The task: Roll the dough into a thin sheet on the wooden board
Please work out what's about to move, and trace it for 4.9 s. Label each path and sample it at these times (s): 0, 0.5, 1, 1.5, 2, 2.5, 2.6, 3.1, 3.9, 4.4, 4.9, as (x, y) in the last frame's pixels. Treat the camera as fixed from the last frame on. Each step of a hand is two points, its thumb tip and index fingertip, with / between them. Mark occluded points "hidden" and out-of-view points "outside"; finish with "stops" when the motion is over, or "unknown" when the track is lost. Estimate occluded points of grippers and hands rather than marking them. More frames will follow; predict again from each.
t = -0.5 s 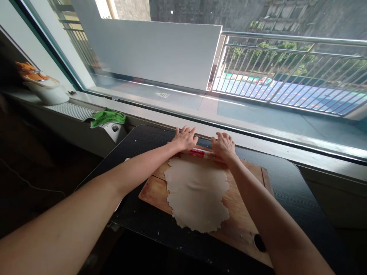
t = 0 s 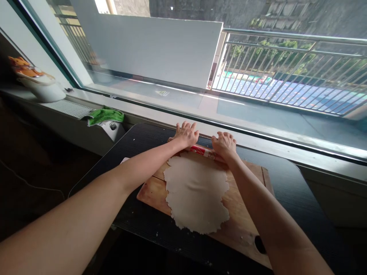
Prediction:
wooden rolling pin with red label: (204, 151) (204, 151) (204, 151) (203, 150) (203, 150) (204, 150) (202, 151) (201, 153) (196, 166) (197, 173) (201, 165)
left hand: (199, 130)/(197, 124) (197, 131)/(196, 125) (197, 132)/(195, 125) (199, 131)/(195, 125) (198, 133)/(195, 125) (196, 133)/(194, 126) (196, 139)/(194, 132) (195, 141)/(194, 135) (184, 163)/(185, 150) (193, 160)/(195, 151) (195, 149)/(195, 141)
right hand: (215, 136)/(217, 134) (212, 135)/(214, 133) (211, 136)/(214, 135) (213, 135)/(216, 134) (211, 137)/(214, 136) (213, 137)/(217, 133) (209, 143)/(211, 139) (207, 145)/(209, 142) (204, 170)/(206, 162) (208, 162)/(209, 154) (209, 152)/(211, 145)

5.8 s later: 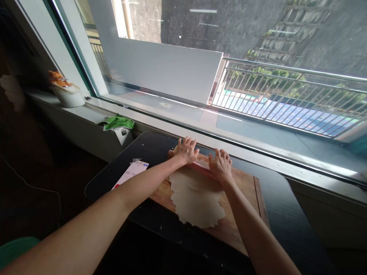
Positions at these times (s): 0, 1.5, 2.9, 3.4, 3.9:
wooden rolling pin with red label: (202, 168) (191, 187) (237, 178) (240, 181) (237, 178)
sheet of pale dough: (197, 195) (197, 195) (196, 192) (208, 183) (201, 186)
left hand: (198, 148)/(196, 141) (185, 180)/(185, 164) (204, 164)/(201, 162) (203, 166)/(199, 164) (181, 174)/(179, 174)
right hand: (211, 153)/(215, 148) (199, 187)/(200, 174) (255, 185)/(255, 184) (256, 185)/(254, 186) (258, 183)/(253, 188)

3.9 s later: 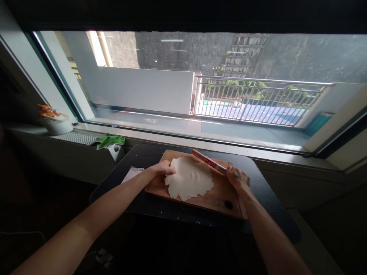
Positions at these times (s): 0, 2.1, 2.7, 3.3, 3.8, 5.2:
wooden rolling pin with red label: (217, 166) (184, 182) (194, 179) (193, 174) (192, 173) (192, 168)
left hand: (172, 171)/(171, 171) (169, 182)/(172, 177) (187, 171)/(185, 170) (187, 160)/(187, 157) (186, 160)/(186, 155) (186, 156)/(185, 149)

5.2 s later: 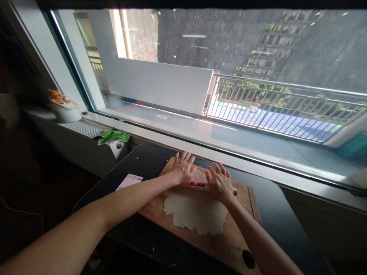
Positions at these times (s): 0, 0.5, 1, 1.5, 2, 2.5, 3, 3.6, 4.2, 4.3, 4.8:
wooden rolling pin with red label: (200, 185) (201, 182) (199, 188) (202, 194) (203, 189) (201, 186) (201, 182) (202, 179) (203, 177) (200, 180) (200, 179)
left hand: (194, 169)/(194, 159) (194, 168)/(193, 161) (191, 178)/(192, 176) (193, 178)/(193, 172) (197, 177)/(195, 169) (194, 170)/(194, 163) (196, 166)/(195, 159) (195, 158)/(194, 152) (195, 157)/(194, 148) (194, 163)/(195, 153) (194, 161)/(194, 151)
right hand: (207, 174)/(208, 169) (211, 174)/(212, 169) (211, 180)/(209, 181) (217, 187)/(217, 185) (213, 181)/(211, 176) (210, 178)/(209, 173) (209, 173)/(210, 168) (211, 166)/(211, 163) (212, 163)/(214, 160) (210, 168)/(211, 164) (210, 169)/(212, 164)

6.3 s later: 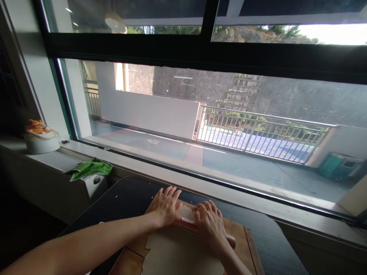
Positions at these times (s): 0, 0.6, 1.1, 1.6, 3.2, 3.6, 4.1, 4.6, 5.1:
wooden rolling pin with red label: (188, 224) (189, 214) (190, 212) (190, 211) (192, 207) (191, 210) (190, 210) (184, 225) (179, 247)
left hand: (179, 198)/(180, 187) (180, 194)/(185, 185) (178, 188)/(181, 180) (177, 183)/(179, 176) (187, 192)/(187, 190) (185, 195)/(186, 190) (185, 195)/(184, 193) (175, 217)/(176, 201) (165, 225)/(166, 224)
right hand: (199, 206)/(197, 203) (195, 198)/(197, 193) (197, 195)/(199, 192) (198, 193)/(199, 191) (197, 196)/(198, 198) (195, 198)/(196, 196) (195, 199)/(199, 195) (189, 223)/(196, 211) (194, 256)/(192, 240)

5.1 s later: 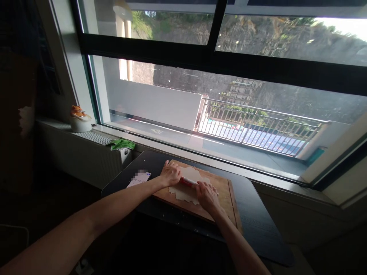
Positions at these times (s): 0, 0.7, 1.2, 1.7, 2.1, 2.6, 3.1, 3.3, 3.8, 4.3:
wooden rolling pin with red label: (189, 183) (192, 182) (195, 177) (193, 181) (189, 189) (215, 183) (221, 185) (221, 184) (221, 185) (218, 184)
left hand: (182, 171)/(181, 173) (190, 166)/(189, 164) (192, 157)/(192, 157) (189, 166)/(187, 163) (183, 184)/(183, 176) (170, 166)/(171, 170) (184, 173)/(182, 170) (183, 174)/(182, 172) (176, 182)/(178, 185) (179, 168)/(177, 168)
right hand: (198, 185)/(196, 181) (197, 170)/(200, 168) (201, 165)/(203, 166) (202, 170)/(203, 170) (196, 189)/(198, 183) (218, 189)/(218, 187) (225, 191)/(226, 188) (225, 191)/(226, 189) (224, 191)/(225, 188) (222, 191)/(222, 188)

